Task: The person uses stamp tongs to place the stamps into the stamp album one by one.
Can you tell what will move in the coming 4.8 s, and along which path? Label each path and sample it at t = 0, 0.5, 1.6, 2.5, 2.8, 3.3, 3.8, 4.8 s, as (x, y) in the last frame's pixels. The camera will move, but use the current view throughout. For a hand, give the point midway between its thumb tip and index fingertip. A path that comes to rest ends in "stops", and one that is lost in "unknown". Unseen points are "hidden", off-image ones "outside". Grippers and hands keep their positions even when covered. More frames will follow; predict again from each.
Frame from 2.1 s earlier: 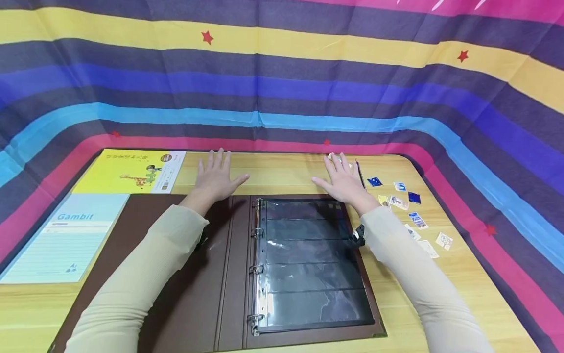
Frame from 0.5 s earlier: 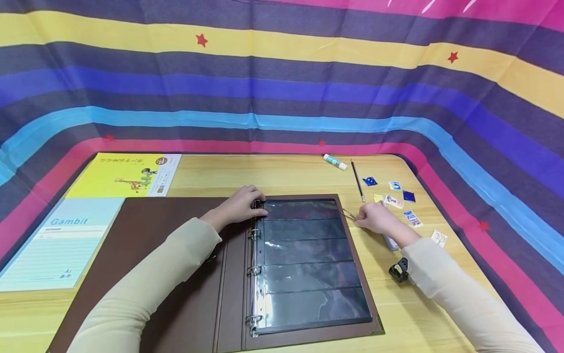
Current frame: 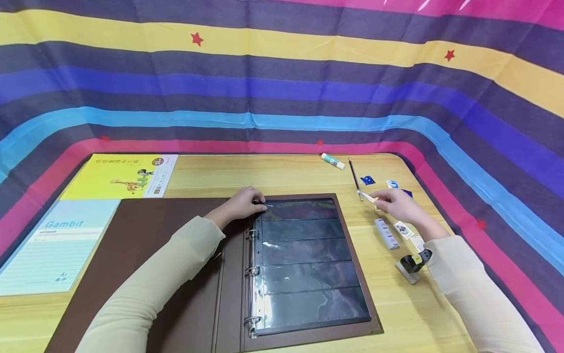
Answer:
metal stamp tongs: (368, 197) (391, 191) (385, 199) (388, 192) (396, 183) (342, 170) (300, 181) (290, 195)
yellow stamp: (377, 200) (377, 200) (374, 203) (376, 204) (382, 195) (325, 178) (286, 188) (279, 206)
right hand: (374, 201) (397, 193) (390, 201) (395, 192) (404, 181) (348, 168) (307, 179) (292, 193)

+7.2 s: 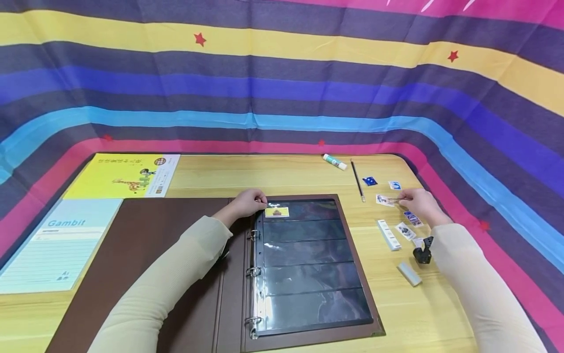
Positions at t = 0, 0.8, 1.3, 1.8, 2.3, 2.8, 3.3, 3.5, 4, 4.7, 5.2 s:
metal stamp tongs: (397, 200) (400, 206) (397, 202) (401, 200) (376, 178) (326, 175) (311, 184) (308, 189) (309, 192) stops
white stamp with red and blue figure: (385, 201) (382, 199) (382, 199) (385, 201) (360, 184) (312, 183) (298, 192) (294, 198) (294, 197) (299, 199) (297, 206)
right hand: (402, 202) (407, 206) (406, 207) (410, 202) (384, 179) (333, 175) (316, 184) (315, 188) (314, 193) (312, 191) (308, 192)

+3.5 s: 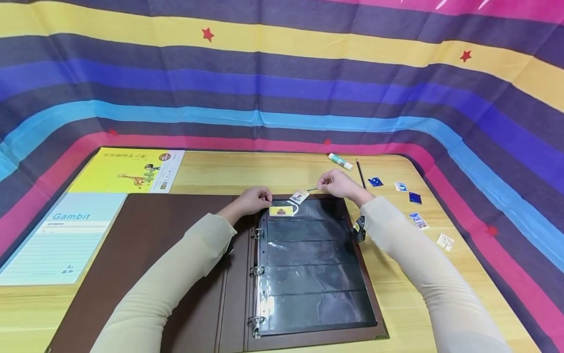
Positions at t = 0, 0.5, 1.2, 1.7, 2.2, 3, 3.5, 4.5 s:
metal stamp tongs: (314, 189) (314, 192) (314, 191) (310, 193) (307, 198) (391, 194) (425, 232) (415, 214)
white stamp with red and blue figure: (299, 197) (299, 197) (304, 199) (302, 206) (301, 211) stops
white stamp with dark picture: (412, 233) (412, 233) (412, 233) (412, 233) (412, 233) (412, 233) (412, 233) (405, 223)
right hand: (321, 188) (319, 193) (318, 191) (313, 192) (310, 196) (396, 197) (429, 236) (423, 217)

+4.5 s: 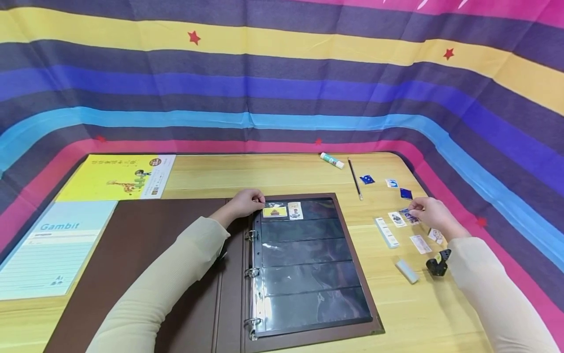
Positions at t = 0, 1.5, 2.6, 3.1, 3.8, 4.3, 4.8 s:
metal stamp tongs: (406, 210) (316, 186) (321, 197) (325, 198) (329, 193) (335, 193) (367, 195)
white stamp with dark picture: (397, 219) (306, 194) (314, 208) stops
left hand: (261, 206) (261, 205) (261, 206) (262, 205) (262, 206) (262, 205) (262, 219)
right hand: (414, 213) (322, 185) (324, 196) (330, 197) (334, 194) (339, 193) (371, 197)

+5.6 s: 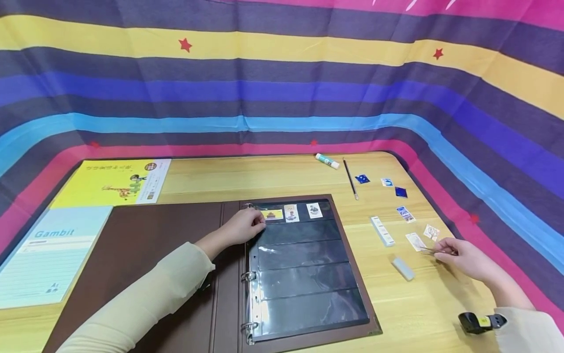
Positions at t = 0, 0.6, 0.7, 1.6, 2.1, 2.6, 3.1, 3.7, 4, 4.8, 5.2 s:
metal stamp tongs: (432, 250) (440, 246) (439, 244) (439, 235) (377, 200) (301, 202) (288, 217) (285, 221) (293, 211) (367, 184) (368, 185)
pale cream stamp: (416, 241) (423, 240) (421, 240) (419, 235) (359, 204) (287, 212) (275, 228) (272, 233) stops
right hand: (437, 254) (447, 253) (449, 251) (450, 240) (385, 203) (306, 202) (291, 216) (289, 221) (298, 213) (374, 183) (375, 187)

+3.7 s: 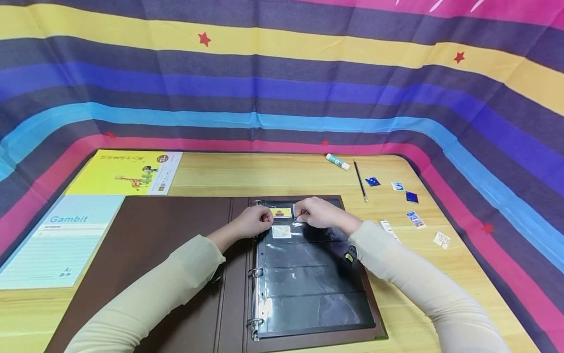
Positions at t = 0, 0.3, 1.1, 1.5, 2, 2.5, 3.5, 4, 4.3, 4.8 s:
metal stamp tongs: (294, 221) (303, 211) (379, 187) (379, 188) (376, 188) (387, 200) (385, 194) (395, 196) (382, 187) (314, 203)
blue stamp with white pattern: (373, 181) (373, 181) (373, 181) (373, 181) (373, 182) (374, 195) (375, 201) (385, 203) (370, 194) (304, 209)
right hand: (298, 220) (307, 212) (385, 186) (386, 191) (383, 188) (396, 203) (390, 197) (400, 197) (388, 190) (320, 204)

